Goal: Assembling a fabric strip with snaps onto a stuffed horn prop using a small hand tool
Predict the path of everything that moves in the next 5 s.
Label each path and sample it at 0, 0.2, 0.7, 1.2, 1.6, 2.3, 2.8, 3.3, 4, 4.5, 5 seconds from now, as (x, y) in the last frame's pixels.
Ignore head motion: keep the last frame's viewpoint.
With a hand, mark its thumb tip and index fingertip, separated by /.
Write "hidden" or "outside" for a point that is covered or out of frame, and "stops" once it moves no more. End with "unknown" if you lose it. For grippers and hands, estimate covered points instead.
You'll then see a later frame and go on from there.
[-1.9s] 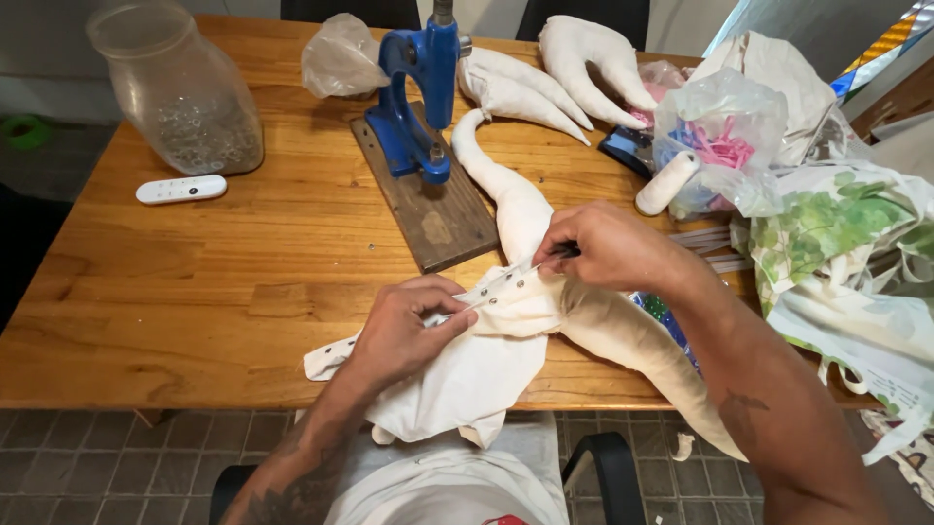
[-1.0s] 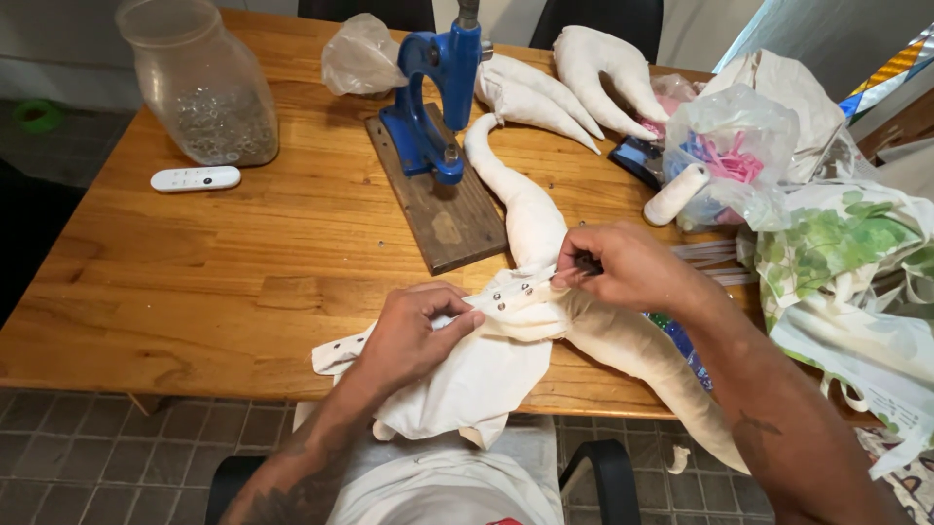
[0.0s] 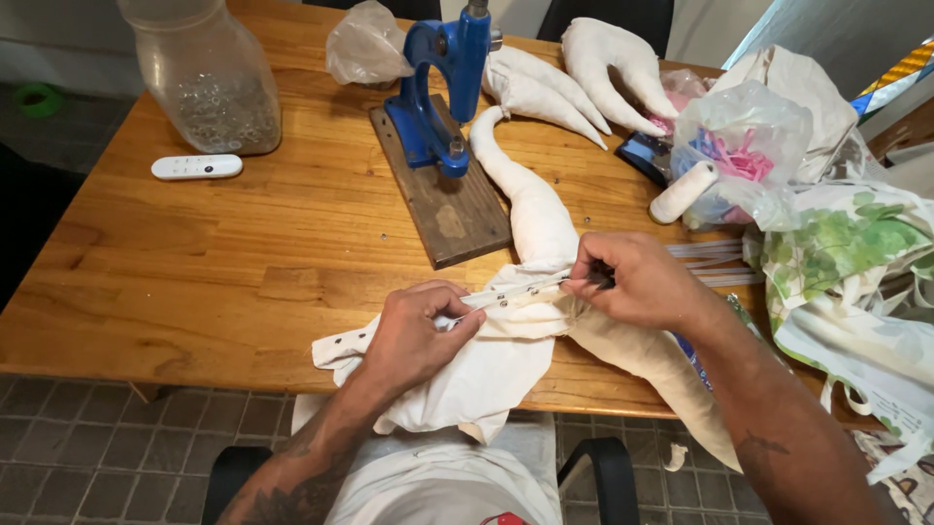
dark blue thread snips: (598, 274) (596, 276) (592, 265) (606, 277) (613, 283) hidden hidden hidden (618, 295) (605, 274) (621, 287)
left hand: (481, 315)/(469, 319) (479, 315)/(468, 320) (474, 313)/(465, 310) (476, 313)/(470, 313) (484, 321)/(479, 318) (472, 344)/(477, 347) (476, 312)/(470, 310) (468, 341)/(462, 339) (466, 320)/(456, 318) (469, 311)/(455, 310) (474, 320)/(447, 324)
right hand: (567, 288)/(579, 278) (564, 288)/(564, 269) (561, 275)/(560, 271) (566, 290)/(563, 268) (586, 301)/(581, 298) (593, 311)/(586, 321) (567, 275)/(572, 269) (594, 329)/(617, 326) (587, 284)/(587, 276) (564, 279)/(561, 272) (572, 292)/(572, 283)

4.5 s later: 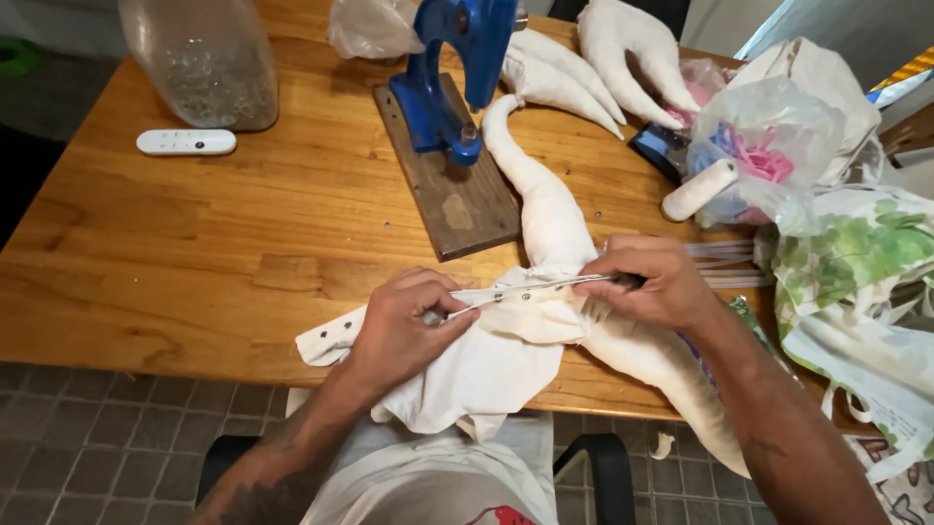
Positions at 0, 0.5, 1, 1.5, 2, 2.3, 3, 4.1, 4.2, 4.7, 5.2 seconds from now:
white eyeleted fabric hood with stuffed horns: (511, 332) (516, 337) (515, 330) (507, 321) (500, 318) (497, 319) (480, 323) (491, 343) stops
dark blue thread snips: (622, 280) (637, 293) (633, 288) (620, 269) (619, 260) (607, 251) (516, 280) (524, 293) (523, 297) (536, 291) (534, 298)
left hand: (477, 312)/(462, 311) (481, 322)/(453, 326) (474, 302)/(451, 308) (465, 290)/(463, 266) (461, 286)/(464, 260) (463, 283)/(468, 259) (462, 294)/(456, 285) (462, 313)/(464, 284) (477, 313)/(477, 277) (475, 296)/(479, 289) (483, 312)/(485, 290)
right hand: (578, 283)/(575, 276) (585, 296)/(586, 288) (591, 279)/(588, 271) (583, 263)/(579, 256) (580, 254)/(580, 250) (576, 247)/(574, 240) (480, 288)/(482, 285) (489, 302)/(491, 300) (490, 304)/(491, 300) (503, 294)/(493, 268) (495, 306)/(489, 277)

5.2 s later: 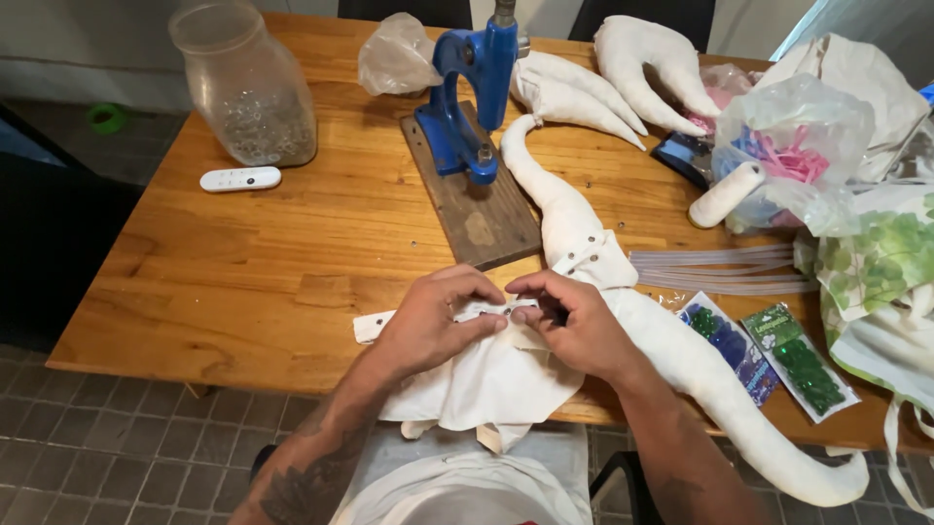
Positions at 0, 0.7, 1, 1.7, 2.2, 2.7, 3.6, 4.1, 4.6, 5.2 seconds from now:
white eyeleted fabric hood with stuffed horns: (511, 350) (513, 352) (512, 351) (496, 366) (506, 357) stops
dark blue thread snips: (552, 308) (550, 306) (551, 299) (535, 333) (545, 312) (549, 294) (546, 292) (552, 288) (550, 293) (548, 297)
left hand: (501, 323)/(502, 301) (491, 309)/(494, 303) (489, 320)/(495, 315) (485, 336)/(489, 328) (474, 331)/(478, 326) (470, 325)/(473, 316) (475, 315)/(482, 295) (482, 317)/(494, 307) stops
right hand: (514, 317)/(507, 289) (513, 315)/(506, 285) (521, 311)/(524, 271) (501, 334)/(499, 318) (517, 325)/(509, 294) (525, 312)/(515, 303) (521, 310)/(516, 304) (526, 303)/(520, 296) (525, 306)/(519, 296) (531, 306)/(525, 280)

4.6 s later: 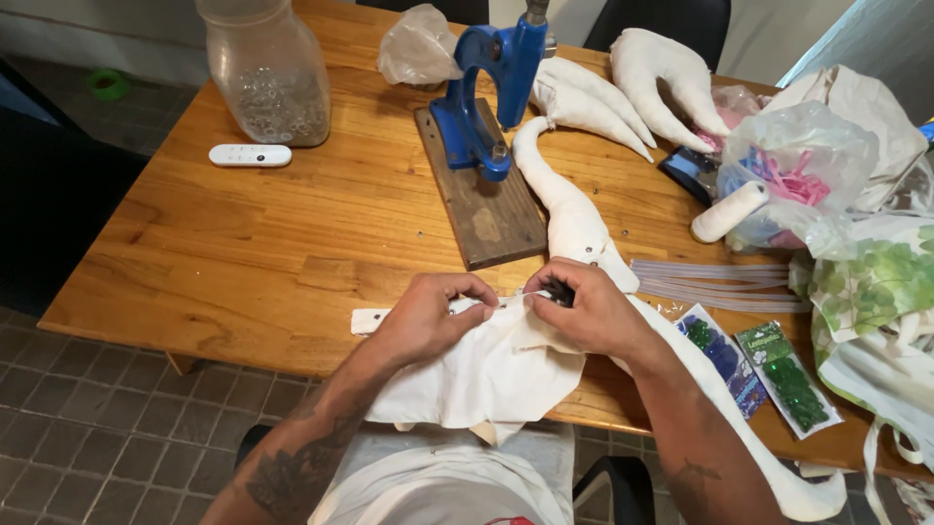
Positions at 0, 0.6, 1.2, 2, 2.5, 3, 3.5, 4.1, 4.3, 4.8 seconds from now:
white eyeleted fabric hood with stuffed horns: (518, 347) (512, 347) (499, 348) (501, 349) (501, 353) (500, 350) (508, 350) (509, 361) (506, 361) (500, 360)
dark blue thread snips: (558, 293) (555, 297) (524, 345) (531, 344) (528, 347) (527, 350) (535, 352) (533, 366) (530, 365) (525, 363)
left hand: (488, 311)/(498, 302) (493, 314)/(499, 298) (493, 316)/(491, 309) (494, 328)/(492, 328) (493, 333)/(491, 333) (493, 347)/(493, 312) (501, 329)/(493, 303) (503, 339)/(495, 315) (498, 337)/(492, 315) (492, 335)/(487, 317)
right hand: (531, 304)/(526, 294) (537, 304)/(534, 278) (511, 351)/(512, 332) (514, 340)/(516, 327) (512, 342)/(513, 338) (512, 347)/(517, 332) (519, 346)/(523, 333) (517, 362)/(523, 343) (513, 362)/(519, 343) (508, 360)/(515, 342)

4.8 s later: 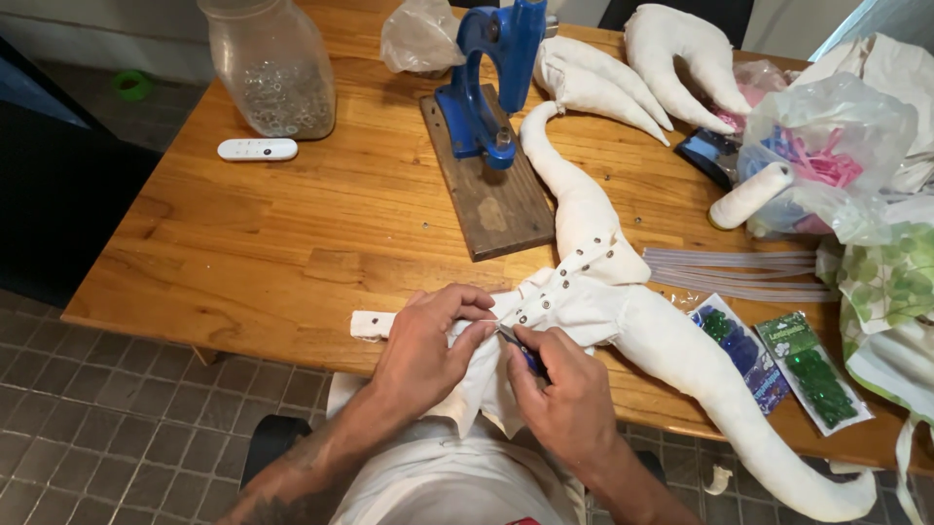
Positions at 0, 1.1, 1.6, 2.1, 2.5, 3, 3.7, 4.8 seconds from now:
dark blue thread snips: (527, 353) (535, 353) (518, 341) (540, 353) (525, 342) (521, 343) (512, 337) (535, 350)
right hand: (509, 351)/(517, 332) (512, 341)/(508, 337) (520, 330)/(511, 345) (519, 338)/(516, 334) (508, 341)/(518, 321) (503, 338)/(514, 319) (501, 332)/(511, 314) (515, 345)/(524, 327)

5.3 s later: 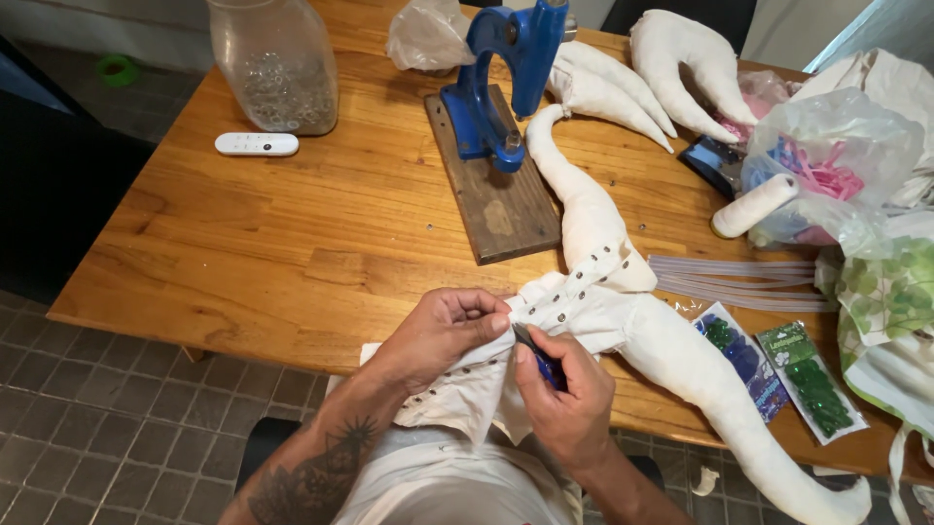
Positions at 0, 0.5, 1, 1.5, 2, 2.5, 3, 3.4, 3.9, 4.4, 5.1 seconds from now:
white eyeleted fabric hood with stuffed horns: (505, 347) (507, 347) (506, 347) (505, 349) (538, 338) (557, 329) (558, 314) (552, 309) (535, 303) (530, 293) (533, 294)
dark blue thread snips: (543, 360) (546, 365) (544, 359) (542, 355) (676, 237) (656, 201) (661, 203) (665, 204) stops
left hand: (508, 324)/(509, 320) (510, 320)/(510, 324) (512, 321)/(513, 324) (511, 322)/(510, 323) (507, 318)/(504, 323) (510, 320)/(507, 322) (503, 294)/(502, 295) (504, 268)/(504, 266) (504, 170)/(506, 168) stops
right hand: (521, 352)/(530, 334) (526, 351)/(536, 332) (524, 350)/(536, 330) (521, 344)/(531, 328) (655, 223)/(664, 216) (648, 204)/(655, 206) (616, 183)/(615, 184) (598, 168)/(603, 163) (524, 134)/(526, 127) (512, 139)/(515, 133) (515, 137)/(522, 128)

